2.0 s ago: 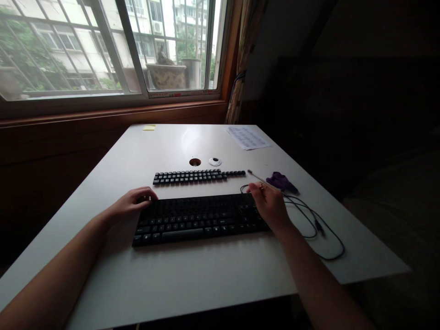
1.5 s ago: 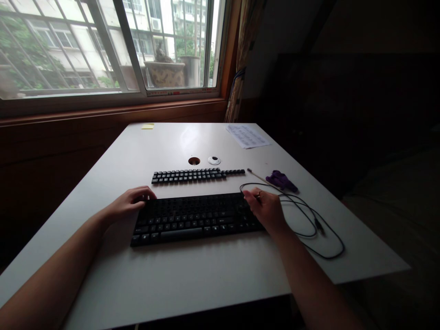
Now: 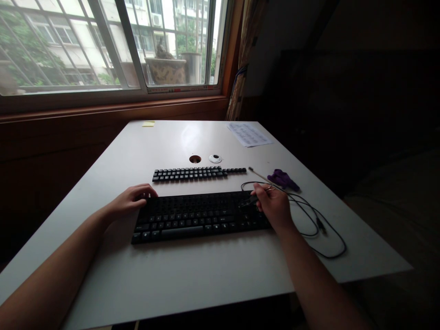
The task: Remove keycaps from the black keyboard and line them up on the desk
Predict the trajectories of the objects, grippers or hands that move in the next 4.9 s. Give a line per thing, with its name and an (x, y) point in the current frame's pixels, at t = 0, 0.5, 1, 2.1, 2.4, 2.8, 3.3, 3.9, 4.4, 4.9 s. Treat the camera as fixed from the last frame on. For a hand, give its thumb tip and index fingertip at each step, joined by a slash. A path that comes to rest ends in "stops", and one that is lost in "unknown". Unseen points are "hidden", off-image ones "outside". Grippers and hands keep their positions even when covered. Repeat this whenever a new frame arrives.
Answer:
wire keycap puller: (254, 198) (258, 195) (252, 193) (205, 206) (222, 201) (231, 203) (214, 218) (213, 216) (231, 195) (247, 180)
black keycap: (241, 204) (242, 202) (234, 198) (186, 208) (185, 203) (184, 207) (193, 213) (194, 214) (216, 192) (234, 180)
left hand: (149, 200)/(155, 199) (149, 200)/(155, 199) (160, 196)/(165, 195) (183, 210)/(184, 204) (181, 208)/(184, 201) (184, 213)/(183, 204) (186, 216)/(191, 209) (190, 220)/(193, 203) (187, 215)/(194, 205) (186, 217)/(194, 214)
right hand: (256, 185)/(253, 194) (260, 182)/(257, 192) (258, 181)/(252, 189) (216, 198)/(208, 204) (230, 192)/(224, 202) (230, 198)/(228, 206) (204, 215)/(202, 212) (198, 219)/(197, 212) (217, 198)/(215, 195) (237, 181)/(237, 180)

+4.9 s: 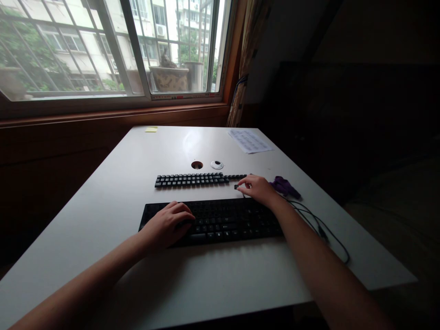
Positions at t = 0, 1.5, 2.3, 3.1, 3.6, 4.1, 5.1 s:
wire keycap puller: (249, 187) hidden hidden hidden hidden hidden (269, 195)
black keycap: (236, 187) (229, 182) stops
right hand: (239, 188)/(238, 186) (240, 188)/(233, 181) (240, 189)/(232, 180) (239, 189)/(232, 180) (240, 189)/(232, 179) (239, 189)/(232, 179) (266, 184)/(264, 200)

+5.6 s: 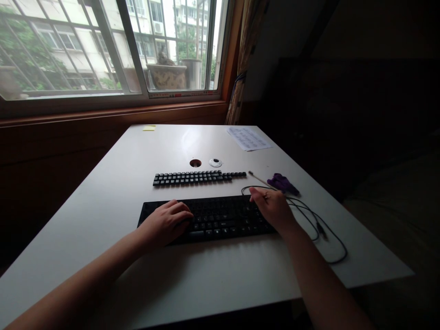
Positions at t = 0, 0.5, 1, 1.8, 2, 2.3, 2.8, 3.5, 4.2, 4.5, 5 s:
wire keycap puller: (259, 199) (262, 201) (257, 202) (212, 213) (212, 214) (212, 215) (210, 218) (211, 216) (219, 221) (216, 228) (217, 233)
black keycap: hidden (248, 209) (241, 206) (195, 218) (194, 218) (194, 220) (194, 222) (196, 221) (192, 217) (195, 221) (196, 222)
right hand: (251, 191)/(253, 204) (261, 186)/(259, 199) (258, 188)/(253, 199) (215, 203)/(209, 210) (214, 204)/(209, 211) (214, 204)/(209, 212) (214, 207)/(207, 213) (214, 206)/(208, 211) (215, 218)/(207, 217) (210, 222)/(202, 218) (205, 227)/(200, 219)

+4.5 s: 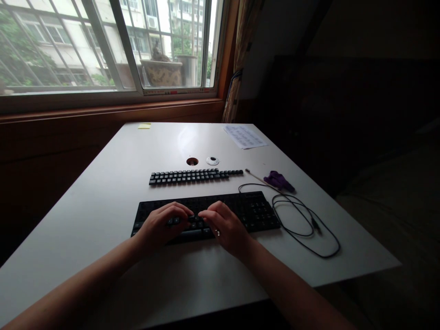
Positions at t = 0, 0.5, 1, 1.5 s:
wire keycap puller: (213, 226) (215, 231) (218, 228) (235, 199)
black keycap: (192, 219) (194, 221) (195, 220) (222, 194)
left hand: (188, 224)/(188, 221) (189, 227)/(190, 226) (189, 226)/(193, 225) (191, 227)/(197, 227)
right hand: (207, 220)/(199, 216) (203, 225)/(197, 218) (202, 226)/(198, 217) (228, 199)/(224, 193)

